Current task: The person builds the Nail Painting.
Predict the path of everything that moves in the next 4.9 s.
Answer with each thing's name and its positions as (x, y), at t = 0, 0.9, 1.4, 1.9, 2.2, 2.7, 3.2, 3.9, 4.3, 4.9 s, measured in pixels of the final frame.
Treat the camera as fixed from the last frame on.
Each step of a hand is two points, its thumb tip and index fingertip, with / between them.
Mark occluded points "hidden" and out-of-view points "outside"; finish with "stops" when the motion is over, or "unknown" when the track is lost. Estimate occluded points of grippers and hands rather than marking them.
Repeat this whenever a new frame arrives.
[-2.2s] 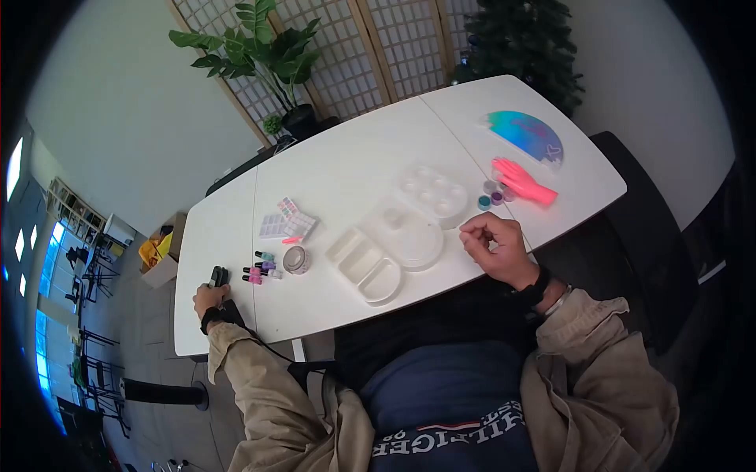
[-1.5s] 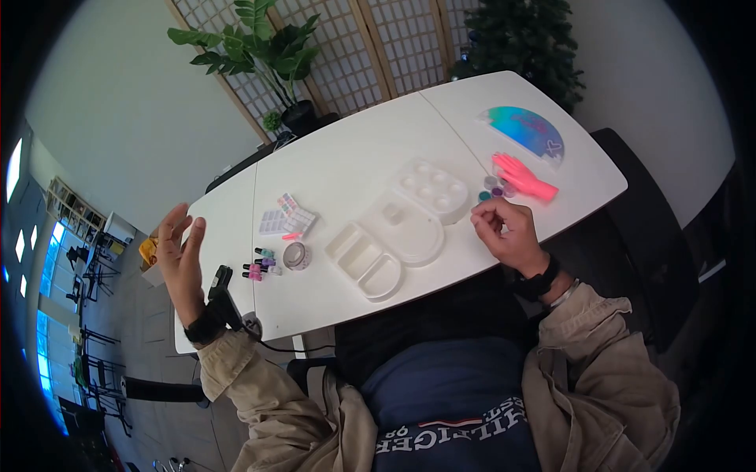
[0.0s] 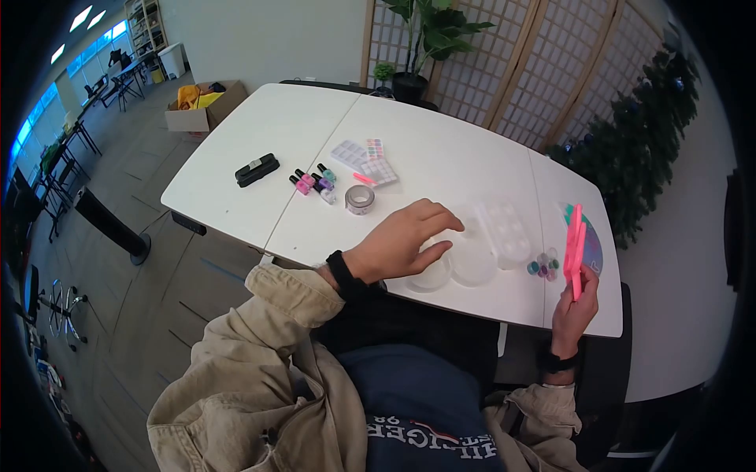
pink mannequin hand: (575, 251) (500, 282) (499, 272) (492, 265) (495, 269) (512, 258) (533, 252) (485, 251) stops
white nail station tray: (472, 245) (472, 245) (472, 245) (472, 245) (472, 245) (472, 245) (470, 249) (465, 258) stops
left hand: (450, 247)/(458, 230) (461, 278)/(494, 250) (472, 285)/(491, 243) (474, 289)/(484, 238) (477, 299)/(488, 245) (471, 283)/(472, 239) (428, 285)/(432, 271) (419, 287)/(425, 281) stops
right hand: (574, 281)/(582, 264) (492, 304)/(522, 273) (481, 305)/(520, 271) (459, 319)/(515, 259) (462, 313)/(522, 261) (483, 310)/(533, 259) (549, 291)/(537, 247) (468, 292)/(493, 252) (465, 290)/(491, 251) (474, 256)/(492, 249)

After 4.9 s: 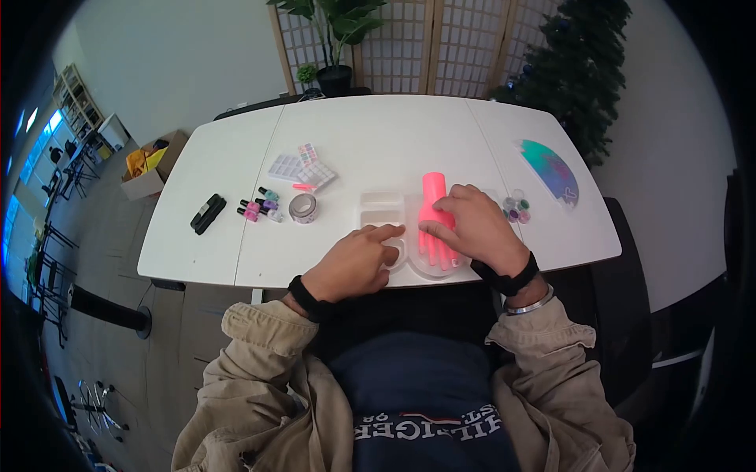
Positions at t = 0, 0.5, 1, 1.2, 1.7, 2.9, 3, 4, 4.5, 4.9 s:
pink mannequin hand: (435, 219) (424, 202) (425, 195) (416, 193) (393, 187) (511, 194) (511, 194) (511, 194) (447, 187) (437, 188)
white nail station tray: (419, 232) (425, 222) (425, 216) (417, 215) (397, 212) (509, 223) (509, 223) (509, 223) (509, 223) (504, 215)
holographic semicircular panel: (549, 171) (549, 171) (550, 175) (548, 175) (541, 184) (439, 103) (433, 122) (507, 137) (459, 162) (457, 168)
left hand: (382, 272)/(384, 266) (362, 225)/(368, 213) (412, 259)/(419, 233) (388, 245)/(401, 229) (342, 212)/(360, 204) (340, 125)/(326, 95) (329, 125)/(318, 94) (359, 151)/(348, 112) (380, 201)/(371, 171) (377, 214)/(371, 176)
right hand: (424, 227)/(443, 213) (551, 165)/(558, 157) (559, 212)/(566, 206) (566, 212)/(571, 208) (571, 218)/(578, 213) (519, 167)/(529, 180) (506, 183)/(519, 188) (516, 160)/(526, 144) (465, 167)/(478, 157) (457, 173)/(471, 164)

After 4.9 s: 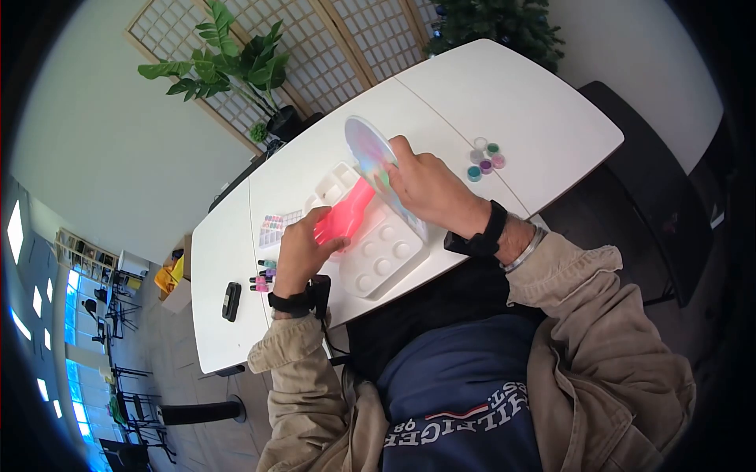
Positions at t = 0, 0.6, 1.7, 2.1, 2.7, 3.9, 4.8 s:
pink mannequin hand: (346, 214) (345, 218) (320, 189) (337, 162) (339, 163) (337, 185) (368, 207)
white nail station tray: (365, 236) (349, 247) (303, 227) (331, 198) (327, 199) (335, 212) (376, 222)
holographic semicircular panel: (379, 169) (363, 173) (372, 182) (372, 186) (373, 187) (390, 178) (372, 154)
left hand: (347, 242)/(328, 211) (349, 243)/(336, 214) (361, 238)/(352, 225) (330, 225)/(321, 227) (329, 224)/(321, 229) (393, 247)/(375, 233) (359, 255)/(355, 236)
right hand: (386, 171)/(396, 154) (379, 196)/(384, 180) (379, 185)/(390, 151) (428, 163)/(430, 161) (433, 164)/(435, 163) (383, 221)/(396, 169) (456, 134)/(428, 101)

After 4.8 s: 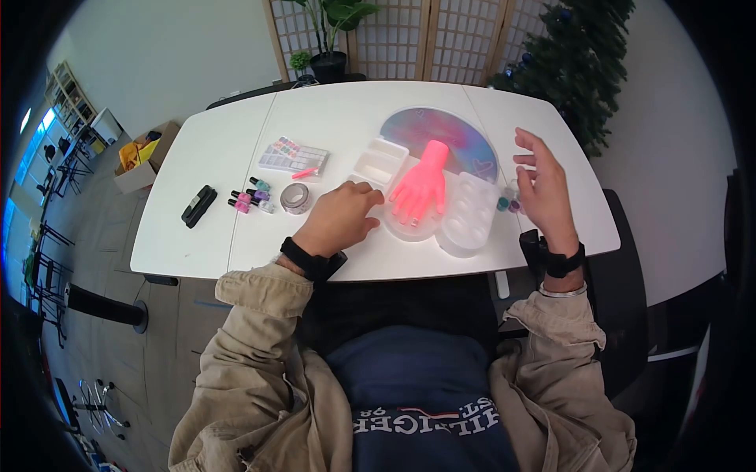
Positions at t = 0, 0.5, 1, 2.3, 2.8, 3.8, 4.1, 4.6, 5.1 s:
pink mannequin hand: (422, 183) (397, 207) stops
white nail station tray: (419, 201) (397, 219) stops
holographic semicircular panel: (443, 139) (394, 150) stops
purple glitter pot: (514, 205) (514, 205) (516, 207) (437, 189) stops
pink glitter pot: (525, 208) (525, 208) (525, 208) (525, 208) (526, 204) (529, 198) (478, 191) (461, 192) (461, 192)
left hand: (374, 223)/(379, 203) (363, 248)/(362, 234) (353, 237)/(354, 223) (364, 245)/(370, 227) (354, 236)/(362, 220) (346, 232)/(359, 225) stops
right hand: (524, 168)/(520, 130) (521, 205)/(521, 184) (519, 212)/(518, 198) (446, 221)/(441, 191) (485, 197)/(484, 174) (525, 200)/(527, 191) (480, 199)/(479, 187) (466, 199)/(463, 191) (490, 195)/(479, 183)

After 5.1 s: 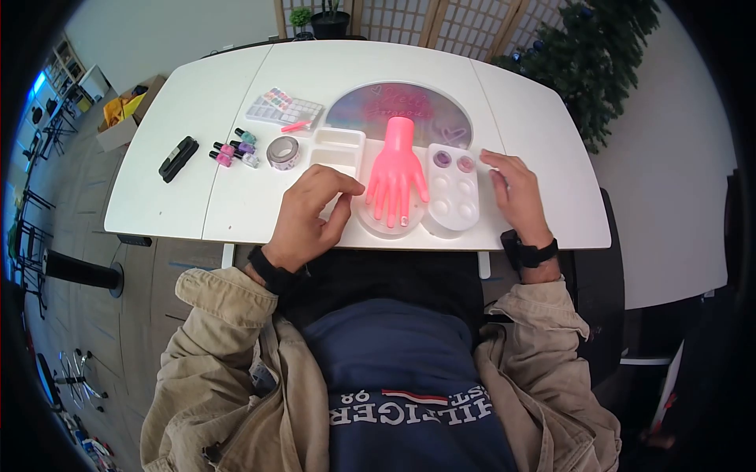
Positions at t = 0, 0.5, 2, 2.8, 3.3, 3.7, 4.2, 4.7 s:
teal glitter pot: (504, 181) (503, 180) (472, 176) (444, 180) stops
green glitter pot: (524, 176) (524, 176) (524, 176) (524, 176) (524, 176) (524, 176) (525, 180) (506, 171)
right hand: (495, 171)/(485, 157) (509, 188)/(514, 178) (472, 189)/(476, 177) (454, 195)/(449, 180) (464, 197)/(450, 179) (527, 176)/(529, 160) (523, 188)/(526, 179) (503, 179)/(509, 172)

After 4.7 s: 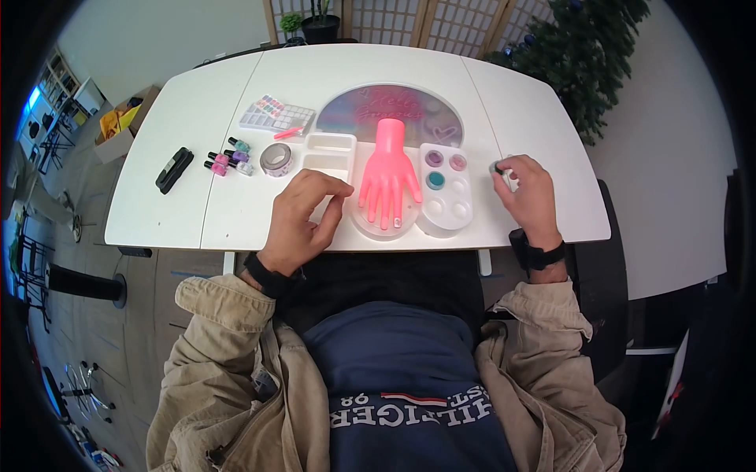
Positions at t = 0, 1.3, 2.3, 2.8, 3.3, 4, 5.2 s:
green glitter pot: (499, 168) (459, 183) stops
silver glitter pot: hidden hidden (505, 179) (444, 204) (436, 205) stops
white glitter pot: (511, 160) (511, 160) (511, 160) (511, 160) (511, 160) hidden (463, 210)
right hand: (497, 176)/(502, 169) (468, 189)/(467, 179) (503, 184)/(503, 175) (449, 215)/(450, 204) (439, 216)/(440, 207) (509, 180)/(505, 163) (463, 218)/(466, 209)

